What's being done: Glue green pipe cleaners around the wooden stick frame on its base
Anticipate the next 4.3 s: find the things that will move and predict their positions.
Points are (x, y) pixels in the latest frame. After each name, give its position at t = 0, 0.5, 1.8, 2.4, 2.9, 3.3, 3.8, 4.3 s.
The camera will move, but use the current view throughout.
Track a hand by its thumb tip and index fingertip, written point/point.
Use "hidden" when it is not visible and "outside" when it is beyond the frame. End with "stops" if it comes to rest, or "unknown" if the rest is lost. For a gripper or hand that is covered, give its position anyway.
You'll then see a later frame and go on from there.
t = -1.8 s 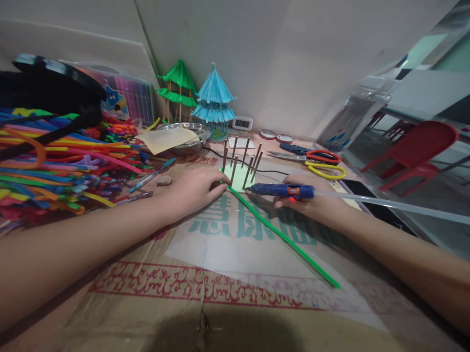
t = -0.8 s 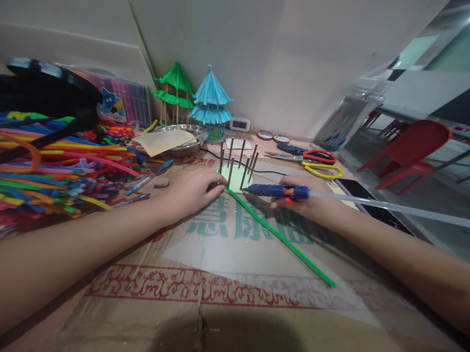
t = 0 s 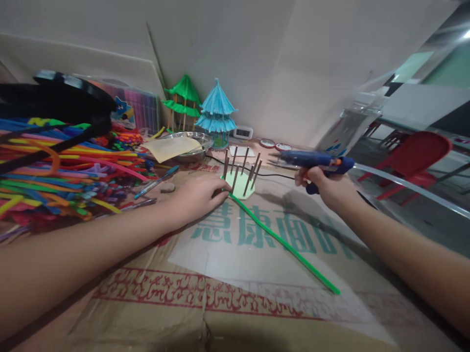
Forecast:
blue hot glue gun: (317, 161) (260, 133) (265, 140) stops
green pipe cleaner: (281, 240) (280, 240) (277, 239) (277, 239) (276, 238) (277, 239) (254, 219) (248, 210)
red-handled scissors: (317, 165) (317, 165) (317, 165) (321, 164) (345, 165) (337, 168) stops
yellow-handled scissors: (314, 178) (314, 178) (314, 178) (323, 176) (344, 172) (335, 176) stops
right hand: (303, 165)/(300, 182) (256, 141)/(259, 141) (271, 155)/(268, 148) (315, 178)/(307, 164) (337, 172)/(327, 159) (334, 170)/(330, 162) (257, 230)/(264, 222) (247, 224)/(255, 217)

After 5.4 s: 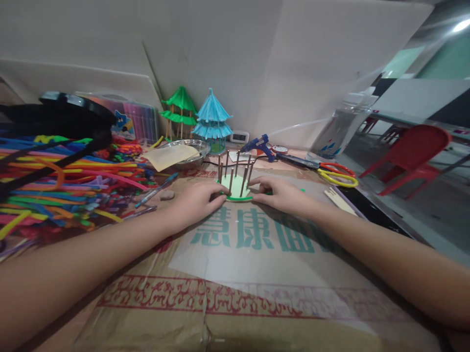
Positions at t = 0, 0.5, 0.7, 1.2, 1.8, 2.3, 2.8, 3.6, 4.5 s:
wooden stick frame on pale green base: (236, 185) (238, 188) (239, 188) (240, 190) (241, 190) stops
left hand: (225, 197)/(228, 197) (223, 198)/(227, 196) (229, 199)/(227, 197) (229, 200)/(227, 198) (232, 209)/(233, 209) (232, 209)/(234, 208) (229, 200)/(223, 194) (228, 199)/(226, 199) (232, 207)/(232, 206)
right hand: (252, 197)/(248, 187) (251, 203)/(248, 198) (252, 205)/(249, 199) (255, 207)/(249, 202) (255, 206)/(249, 203) (252, 207)/(249, 202) (252, 204)/(248, 202) (255, 203)/(251, 205) (250, 206)/(247, 209)

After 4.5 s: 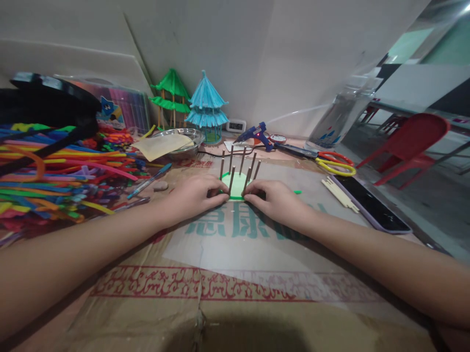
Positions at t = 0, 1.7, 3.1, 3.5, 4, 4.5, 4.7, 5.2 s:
blue hot glue gun: (257, 131) (256, 132) hidden (284, 195) (281, 197) (280, 198) (281, 197) (303, 167)
green pipe cleaner: (238, 198) (264, 214) stops
right hand: (246, 196)/(243, 198) (260, 149)/(261, 143) unknown

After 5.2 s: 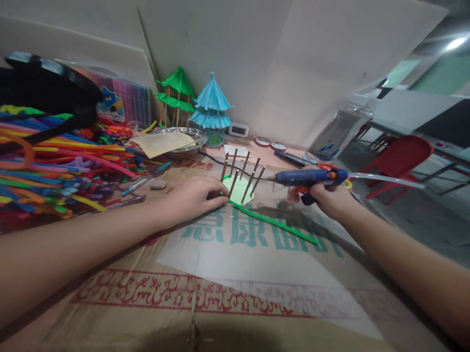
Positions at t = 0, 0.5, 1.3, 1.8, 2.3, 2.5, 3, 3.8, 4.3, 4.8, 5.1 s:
blue hot glue gun: (312, 178) (262, 132) (258, 141) stops
green pipe cleaner: (261, 218) (260, 218) (260, 217) (245, 216) (244, 209) stops
left hand: (228, 199)/(226, 199) (229, 199)/(227, 199) (229, 199)/(227, 199) (229, 203)/(228, 205) (230, 203)/(228, 205) (230, 203)/(228, 205) (229, 202)/(228, 203) (215, 176)/(210, 187) (219, 181)/(219, 188) (233, 206)/(233, 203) (233, 206)/(231, 205)
right hand: (307, 187)/(292, 191) (258, 139)/(259, 142) (275, 159)/(277, 159) (254, 232)/(259, 224) (262, 209)/(260, 210) (258, 208)/(259, 211) (257, 204)/(254, 203) (255, 209)/(254, 210) (255, 209)/(255, 210) (252, 209)/(251, 210) (250, 209)/(247, 211)

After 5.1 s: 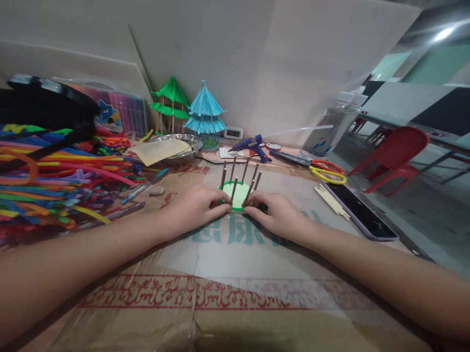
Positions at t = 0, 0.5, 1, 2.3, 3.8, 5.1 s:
blue hot glue gun: (252, 143) (252, 143) (252, 143) (252, 143) (298, 170) (279, 205)
green pipe cleaner: (237, 209) (238, 210) (237, 210) (253, 224) (244, 217) (249, 218)
left hand: (229, 208)/(228, 207) (229, 207)/(230, 208) (227, 206)/(230, 209) (225, 207)/(230, 207) (218, 200)/(219, 200) (222, 203)/(223, 203)
right hand: (246, 209)/(244, 211) (247, 208)/(244, 209) (247, 209)/(245, 211) (266, 162)/(266, 150) (283, 184)/(279, 185) (266, 219)/(280, 212)

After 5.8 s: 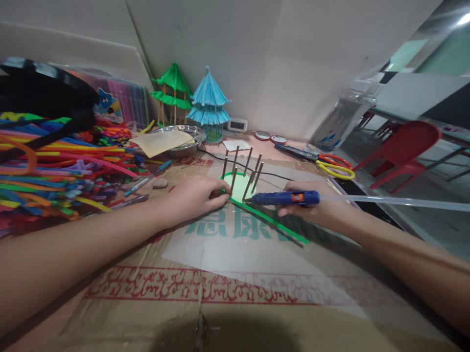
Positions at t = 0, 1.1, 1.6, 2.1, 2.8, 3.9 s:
blue hot glue gun: (288, 198) (253, 138) (257, 134) stops
green pipe cleaner: (256, 212) (250, 215) (248, 215) (247, 210) (244, 203) (241, 203)
right hand: (274, 212)/(291, 207) (251, 145)/(255, 143) (273, 151)/(275, 151) (257, 235)/(265, 209) (261, 204)/(261, 207) (256, 203)/(252, 200)

